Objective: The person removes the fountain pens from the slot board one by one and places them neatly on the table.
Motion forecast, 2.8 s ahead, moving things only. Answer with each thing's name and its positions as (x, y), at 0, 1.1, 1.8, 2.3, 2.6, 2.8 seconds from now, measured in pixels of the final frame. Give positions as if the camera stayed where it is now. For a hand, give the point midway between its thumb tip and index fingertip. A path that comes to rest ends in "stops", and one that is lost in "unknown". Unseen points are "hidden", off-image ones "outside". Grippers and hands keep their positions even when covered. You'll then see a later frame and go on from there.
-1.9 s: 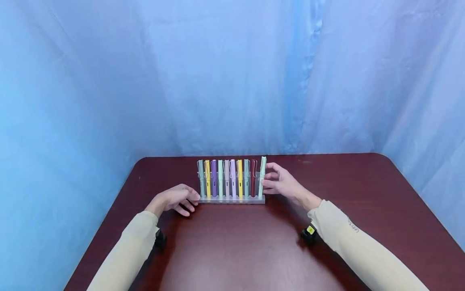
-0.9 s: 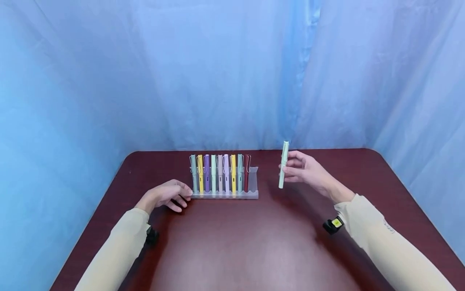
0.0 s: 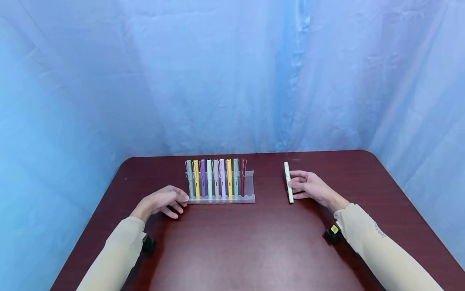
right hand: (293, 178) (287, 180) (287, 180) (272, 173) (254, 174) (249, 174)

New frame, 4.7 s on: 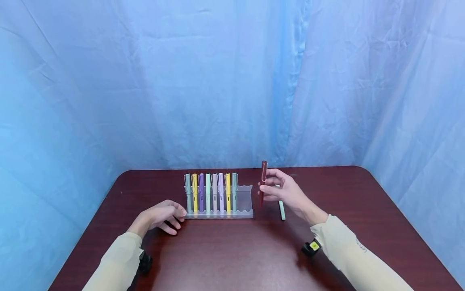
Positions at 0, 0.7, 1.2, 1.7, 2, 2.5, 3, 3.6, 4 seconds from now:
dark red fountain pen: (262, 183) (290, 188) (294, 193) (293, 199) (292, 199) stops
right hand: (265, 181) (292, 182) (297, 187) (294, 192) (291, 193) (291, 193) (292, 191) (291, 183) (273, 176)

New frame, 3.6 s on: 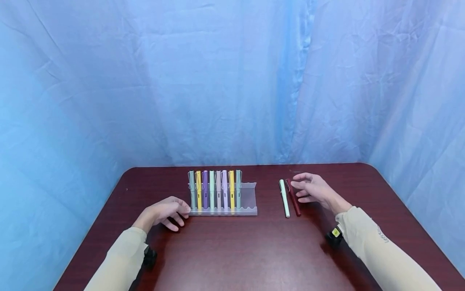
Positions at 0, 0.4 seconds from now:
right hand: (295, 181) (277, 174)

